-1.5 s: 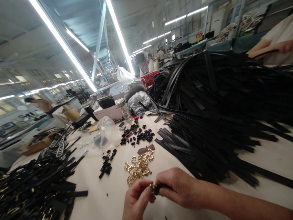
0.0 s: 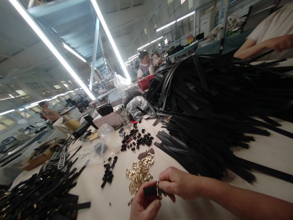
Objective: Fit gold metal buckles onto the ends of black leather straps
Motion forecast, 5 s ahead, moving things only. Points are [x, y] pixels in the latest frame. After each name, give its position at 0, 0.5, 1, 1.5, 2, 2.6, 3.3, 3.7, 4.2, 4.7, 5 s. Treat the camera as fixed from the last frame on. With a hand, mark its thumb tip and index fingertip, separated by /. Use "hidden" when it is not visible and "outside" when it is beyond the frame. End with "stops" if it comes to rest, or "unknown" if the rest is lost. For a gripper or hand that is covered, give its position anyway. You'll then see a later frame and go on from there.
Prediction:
black leather strap: [155, 191] [154, 198] [160, 183] [161, 185] [158, 184] [156, 190] [155, 192] [158, 186] [152, 180] [153, 181] [156, 173]
gold metal buckle: [158, 189] [157, 197] [156, 183] [156, 183] [155, 183] [153, 187] [153, 189] [155, 188] [149, 181] [152, 185] [154, 185]
left hand: [159, 201]/[154, 182] [161, 203]/[158, 191] [153, 188]/[149, 186] [156, 189]/[154, 189] [154, 186]/[151, 190] [156, 192]/[151, 187] [156, 194]/[149, 192] unknown
right hand: [162, 189]/[166, 197] [164, 197]/[167, 202] [161, 184]/[166, 187] [162, 188]/[165, 190] [159, 186]/[161, 193] [157, 191]/[158, 196] [156, 192]/[159, 197] [159, 188]/[159, 195] [156, 182]/[159, 184] [151, 184]/[156, 185] [154, 184]/[158, 185]

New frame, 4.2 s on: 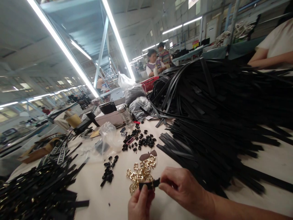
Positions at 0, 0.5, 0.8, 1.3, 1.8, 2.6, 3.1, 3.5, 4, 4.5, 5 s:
black leather strap: [156, 183] [157, 185] [160, 176] [159, 175] [163, 181] [165, 177] [174, 204] [176, 202] [159, 196] [161, 200] [164, 198]
gold metal buckle: [152, 185] [156, 189] [158, 188] [156, 188] [155, 192] [145, 188] [149, 192] [149, 192] [155, 193] [152, 198] [157, 196]
left hand: [149, 187]/[148, 184] [153, 191]/[153, 185] [153, 189]/[153, 184] [155, 187]/[151, 186] [157, 192]/[153, 187] [149, 189]/[146, 191] [153, 193]/[146, 187] [152, 195]/[147, 189] [154, 190]/[152, 186] [151, 194]/[148, 189] [159, 196]/[153, 192]
right hand: [160, 186]/[163, 188] [155, 188]/[160, 189] [158, 188]/[162, 189] [159, 191]/[161, 192] [159, 192]/[157, 181] [165, 181]/[167, 185] [163, 203]/[163, 207] [163, 199]/[163, 202] [160, 196]/[160, 203] [164, 205]/[163, 211] [163, 205]/[162, 214]

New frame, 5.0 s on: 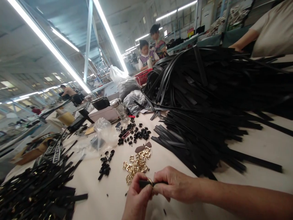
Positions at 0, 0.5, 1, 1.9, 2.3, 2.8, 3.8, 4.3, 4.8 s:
black leather strap: [157, 184] [151, 187] [158, 182] [150, 181] [153, 177] [157, 195] [150, 166] [143, 165] [144, 154]
gold metal buckle: [150, 183] [152, 185] [151, 184] [152, 180] [154, 176] [152, 189] [150, 180] [148, 181] [152, 171]
left hand: [152, 183]/[147, 180] [155, 188]/[148, 189] [151, 182]/[148, 184] [152, 181]/[149, 180] [145, 179]/[148, 179] [155, 190]/[152, 191] unknown
right hand: [156, 191]/[154, 198] [152, 192]/[159, 200] [159, 189]/[157, 194] [156, 184]/[157, 185] [155, 177]/[159, 178] [157, 192]/[159, 193] [150, 189]/[150, 183] [146, 183]/[141, 187] [150, 169]/[149, 176]

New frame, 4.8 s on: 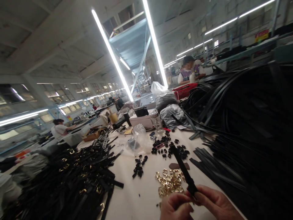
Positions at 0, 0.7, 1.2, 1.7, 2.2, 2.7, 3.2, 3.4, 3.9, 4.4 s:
black leather strap: [186, 174] [185, 171] [186, 175] [184, 178] [184, 182] [185, 186] [184, 183] [184, 182] [185, 184] [185, 181]
gold metal buckle: [195, 197] [195, 190] hidden hidden hidden hidden hidden hidden hidden hidden
small black keeper loop: hidden [141, 172] [184, 188] [190, 192] [193, 197] [193, 200] [193, 198] [194, 199] [195, 199] [195, 194]
left hand: [193, 203]/[191, 203] [144, 173]/[142, 177] [186, 187]/[181, 188] [193, 195]/[184, 190] [193, 198]/[187, 192] [193, 199]/[187, 194] [197, 204]/[188, 194] [197, 204]/[190, 195] [199, 204]/[190, 195] [197, 200]/[191, 196]
right hand: [194, 192]/[191, 201] [197, 186]/[196, 198] [196, 191]/[197, 201] [195, 196]/[197, 206] [198, 200]/[198, 207] [200, 205]/[204, 212] [196, 203]/[197, 210] [195, 201]/[199, 211] [202, 210]/[197, 212] [198, 200]/[198, 205]

